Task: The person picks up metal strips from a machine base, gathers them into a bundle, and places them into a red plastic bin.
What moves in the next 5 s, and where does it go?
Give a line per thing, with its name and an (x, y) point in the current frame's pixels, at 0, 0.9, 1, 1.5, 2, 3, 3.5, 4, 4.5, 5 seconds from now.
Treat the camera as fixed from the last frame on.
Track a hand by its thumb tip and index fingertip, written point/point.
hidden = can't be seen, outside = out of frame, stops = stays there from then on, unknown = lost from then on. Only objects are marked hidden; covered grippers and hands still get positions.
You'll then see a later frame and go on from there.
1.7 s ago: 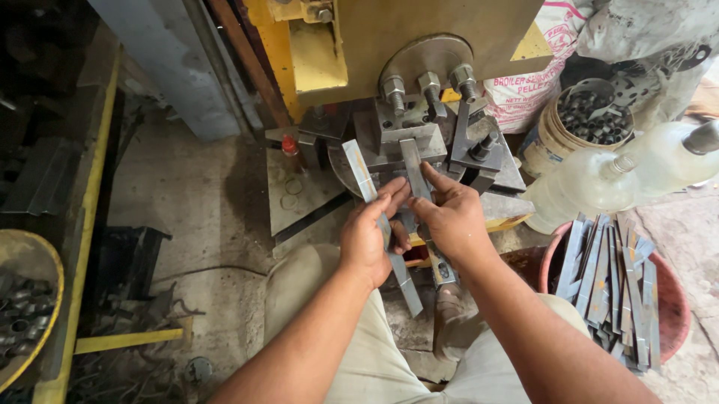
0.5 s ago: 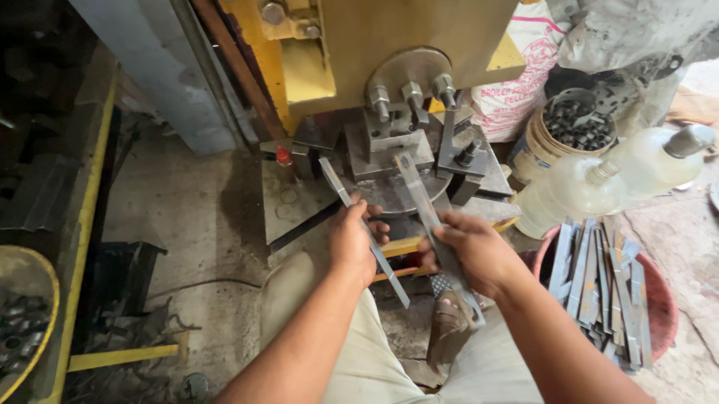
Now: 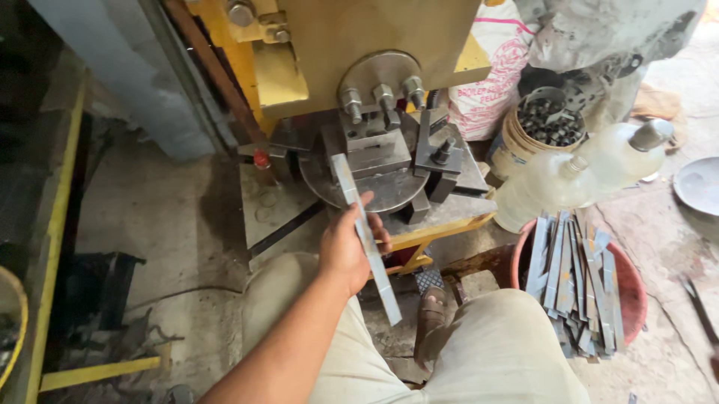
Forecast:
gray metal strip with rust spots: (366, 238) (392, 221) (395, 218) (385, 210) (386, 210) (389, 206) (397, 251) (405, 212) (387, 216) (391, 214)
left hand: (351, 204)/(368, 194) (387, 207)/(401, 192) (392, 210)/(403, 192) (376, 206)/(374, 179) (376, 206)/(375, 179) (385, 211)/(378, 169) (414, 250)/(411, 235) (400, 216)/(397, 194) (380, 206)/(372, 176) (382, 203)/(375, 173)
right hand: (665, 315)/(664, 307) (402, 245)/(412, 201) (403, 236)/(410, 200) (383, 211)/(389, 187) (383, 210)/(391, 186) (428, 197)/(422, 188) (417, 228)/(406, 172) (424, 259)/(420, 219) (383, 228)/(391, 195) (384, 223)/(393, 190)

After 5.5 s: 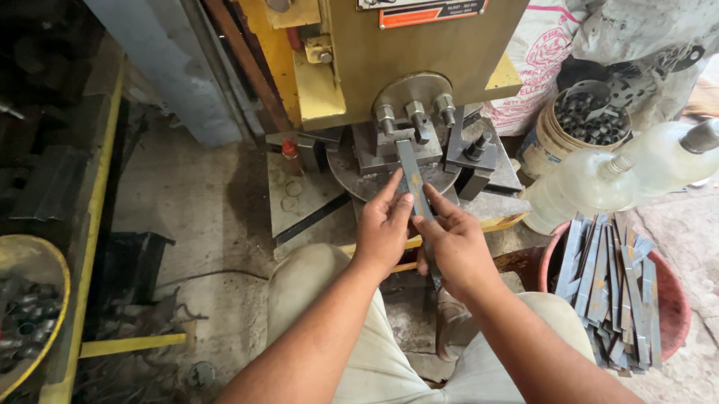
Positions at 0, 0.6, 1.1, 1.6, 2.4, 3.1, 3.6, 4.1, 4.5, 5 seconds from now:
gray metal strip with rust spots: (422, 213) (435, 229) (517, 249) (605, 238) outside outside outside outside hidden hidden
bundle of metal strips: hidden hidden hidden (551, 203) (551, 203) (686, 245) (699, 240) (696, 247) outside (703, 257)
left hand: (411, 198)/(404, 170) (405, 195)/(408, 184) (373, 228)/(377, 211) (339, 213)/(338, 200) (432, 226)/(427, 216) (423, 267)/(414, 257) (428, 272)/(419, 259) (434, 265)/(424, 254) (437, 261)/(433, 251) (665, 291)/(639, 270)
right hand: (417, 219)/(424, 187) (439, 241)/(420, 227) (519, 266)/(500, 256) (602, 250)/(582, 243) (631, 293)/(640, 289) (613, 267)/(664, 263) (633, 269)/(667, 258) (634, 274)/(663, 259) (671, 297)/(668, 286) (631, 327)/(619, 297)

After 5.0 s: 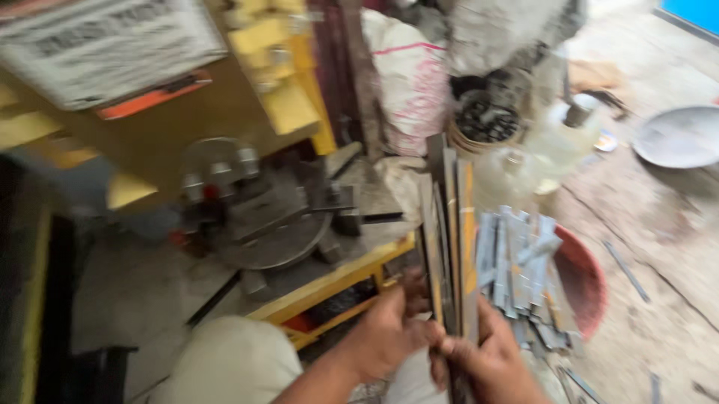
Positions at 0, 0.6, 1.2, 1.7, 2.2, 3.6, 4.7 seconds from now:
bundle of metal strips: (453, 275) outside outside outside (158, 368) (182, 351) (182, 350)
rust-streaked metal strip: hidden hidden (312, 367) (305, 353) (260, 306) (213, 290) (215, 286)
left hand: (434, 324)/(438, 274) outside/(362, 357) (292, 368)/(304, 353) (256, 365)/(271, 339) (154, 353)/(169, 322) (192, 325)/(196, 299) (193, 323)/(196, 299)
right hand: (445, 344)/(441, 299) (375, 398)/(383, 338) (320, 389)/(323, 343) (293, 365)/(297, 325) (267, 314)/(258, 288) (207, 288)/(198, 243) (220, 267)/(205, 229)

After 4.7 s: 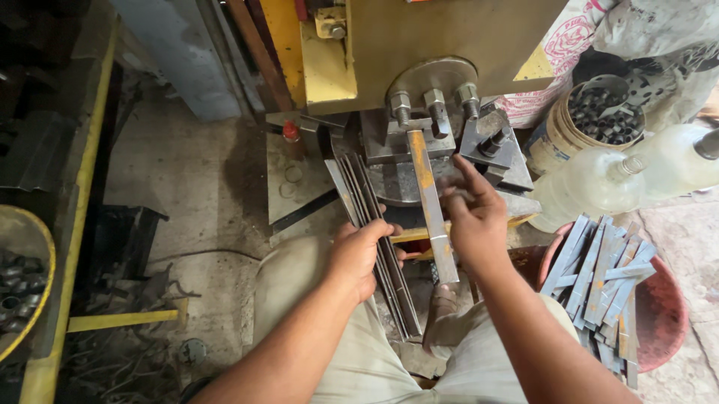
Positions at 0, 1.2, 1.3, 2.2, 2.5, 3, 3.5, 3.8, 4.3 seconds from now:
rust-streaked metal strip: (431, 204) (447, 226) (448, 226) (429, 211) (428, 207) (429, 205) (430, 201) (432, 207) (579, 282)
left hand: (387, 226)/(386, 210) (381, 224)/(378, 208) (382, 224)/(378, 207) (385, 227)/(382, 211) (386, 226)/(384, 210) (386, 225)/(384, 208) (380, 216)/(386, 199) (382, 211)/(382, 204) (381, 224)/(383, 204)
right hand: (451, 191)/(451, 156) (442, 214)/(425, 185) (444, 213)/(429, 182) (419, 178)/(407, 156) (418, 172)/(406, 152) (417, 171)/(406, 150) (431, 164)/(414, 157) (432, 178)/(414, 176) (586, 279)/(570, 275)

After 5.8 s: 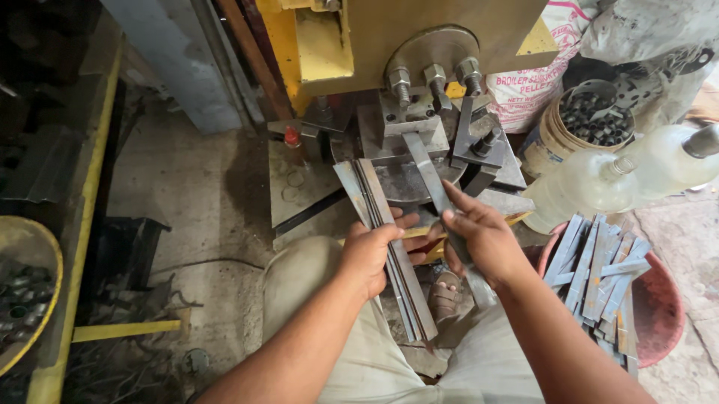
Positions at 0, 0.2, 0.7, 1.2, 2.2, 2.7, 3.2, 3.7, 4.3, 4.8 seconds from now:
gray metal strip: (447, 215) (433, 211) (426, 203) (427, 203) (434, 231) (458, 216) (429, 208) (426, 204) (430, 202) (441, 234)
left hand: (400, 232)/(399, 212) (401, 228)/(407, 210) (401, 230)/(409, 202) (400, 229)/(407, 212) (393, 228)/(390, 211) (393, 227)/(389, 210) (392, 226)/(392, 208) (395, 221)/(404, 209) (385, 222)/(387, 204) (383, 225)/(380, 200)
right hand: (448, 214)/(443, 183) (433, 197)/(431, 166) (421, 181)/(424, 151) (421, 180)/(424, 152) (417, 233)/(427, 219) (457, 213)/(443, 182) (420, 191)/(418, 160) (418, 186)/(413, 157) (426, 170)/(421, 151) (444, 223)/(429, 215)

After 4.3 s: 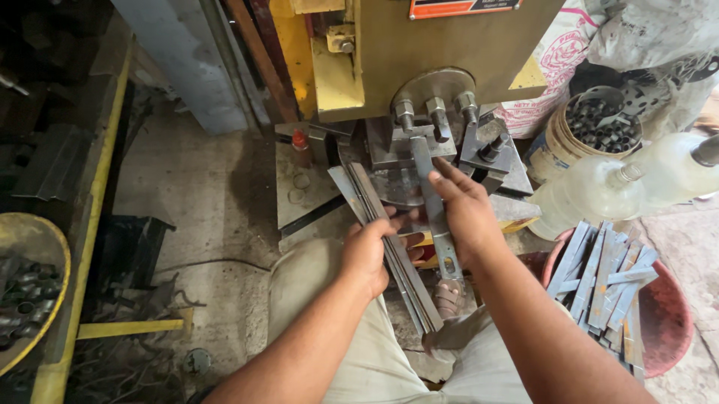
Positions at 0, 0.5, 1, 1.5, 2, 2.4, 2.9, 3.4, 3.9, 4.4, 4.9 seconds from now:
gray metal strip: (436, 208) (446, 239) outside hidden hidden hidden hidden hidden hidden hidden hidden
brownish-gray metal strip: hidden hidden hidden (412, 251) (449, 228) (446, 224) (430, 212) (429, 210) (433, 210) (433, 228) (473, 273)
left hand: (390, 227)/(392, 209) (388, 229)/(385, 205) (394, 235)/(391, 213) (400, 237)/(408, 223) (395, 232)/(396, 210) (399, 230)/(401, 209) (399, 229)/(415, 213) (399, 231)/(414, 213) (400, 229)/(410, 213) (392, 227)/(396, 209) (391, 232)/(391, 212)
right hand: (432, 176)/(427, 157) (449, 229)/(434, 221) outside (429, 268)/(432, 230) (453, 239)/(441, 210) (451, 229)/(447, 194) (426, 198)/(429, 165) (425, 195)/(428, 163) (439, 194)/(433, 167) (414, 230)/(406, 203) (446, 249)/(450, 244)

